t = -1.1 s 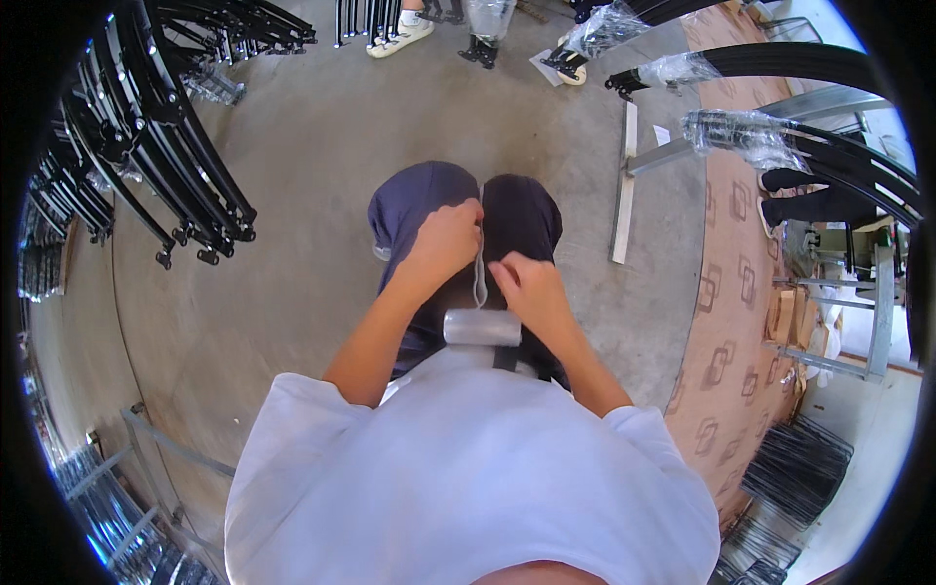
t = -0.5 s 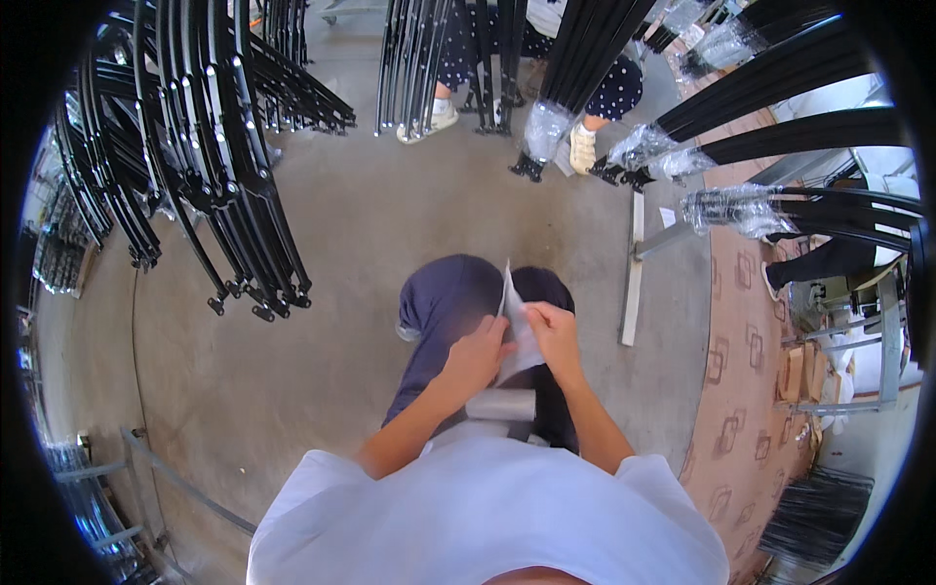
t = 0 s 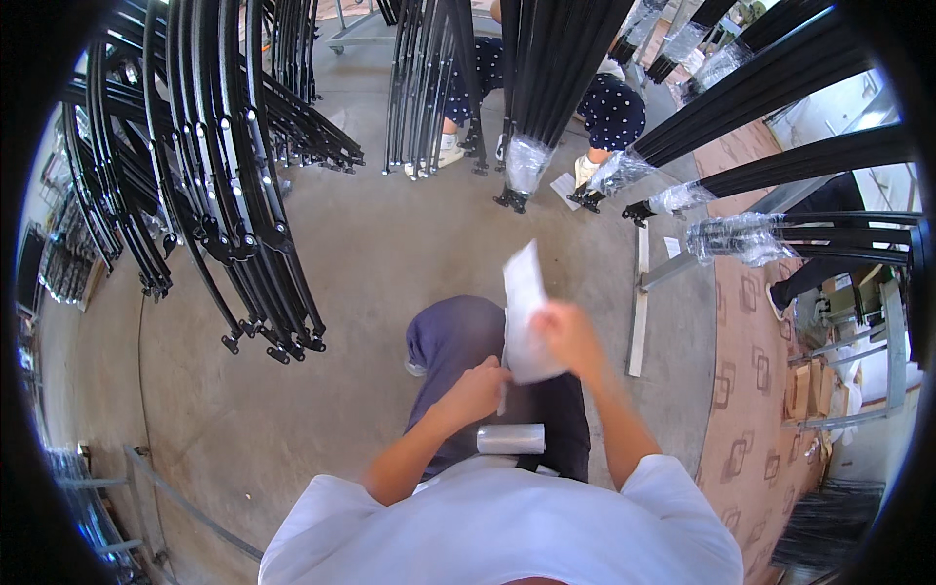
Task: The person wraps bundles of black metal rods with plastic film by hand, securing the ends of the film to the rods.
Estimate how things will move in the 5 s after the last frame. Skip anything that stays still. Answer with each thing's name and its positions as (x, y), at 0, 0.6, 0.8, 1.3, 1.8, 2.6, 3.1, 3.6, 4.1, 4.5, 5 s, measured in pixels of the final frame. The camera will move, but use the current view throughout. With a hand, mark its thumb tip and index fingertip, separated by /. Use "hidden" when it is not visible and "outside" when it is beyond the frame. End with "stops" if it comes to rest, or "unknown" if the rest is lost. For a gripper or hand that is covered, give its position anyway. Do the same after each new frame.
white foam sheet: (528, 314) (475, 164) (481, 155) (508, 171) (513, 181) (511, 198) (517, 184) (522, 178) (541, 193) (541, 181) (549, 191)
bundle of black metal rods: (483, 88) (482, 35) (507, 31) (518, 62) (516, 62) (499, 85) (493, 73) (501, 69) (516, 78) (508, 85) (503, 83)
thin white elastic band: (502, 398) hidden hidden hidden hidden hidden hidden (499, 136) (513, 132) (509, 133) (505, 128)
left hand: (498, 389)/(511, 380) (475, 91)/(472, 69) (511, 96)/(514, 91) (501, 104)/(503, 97) (489, 124)/(491, 108) (493, 133)/(499, 124) (479, 156)/(488, 129) (480, 134)/(483, 128) (490, 132)/(490, 128) (483, 127)/(486, 128) (496, 146)/(495, 126)
right hand: (532, 323)/(535, 322) (492, 132)/(512, 131) (503, 112)/(518, 106) (532, 120)/(538, 124) (526, 129)/(534, 132) (511, 162)/(510, 149) (514, 146)/(508, 140) (534, 144)/(527, 137) (545, 141)/(540, 135) (540, 144)/(536, 142) (530, 133)/(530, 129)

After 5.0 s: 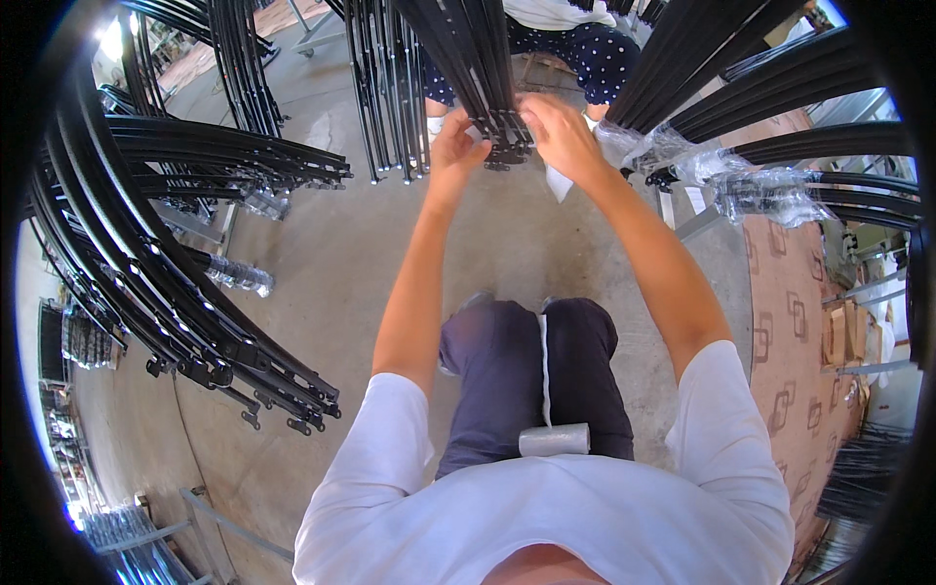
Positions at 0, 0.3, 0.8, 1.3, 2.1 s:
white foam sheet: (559, 178) (540, 176) (533, 172) (526, 175) hidden
bundle of black metal rods: (474, 73) (450, 63) (449, 69) (454, 77) (478, 66)
thin white elastic band: (494, 114) (471, 117) (472, 117) (471, 118) (490, 128)
left hand: (488, 137)/(483, 113) (463, 132)/(452, 123) (472, 125)/(447, 98) (448, 129)/(446, 123) (465, 128)/(467, 129)
right hand: (525, 115)/(524, 110) (510, 118)/(510, 110) (506, 117)/(489, 107) (503, 120)/(496, 111) (493, 102)/(487, 90)

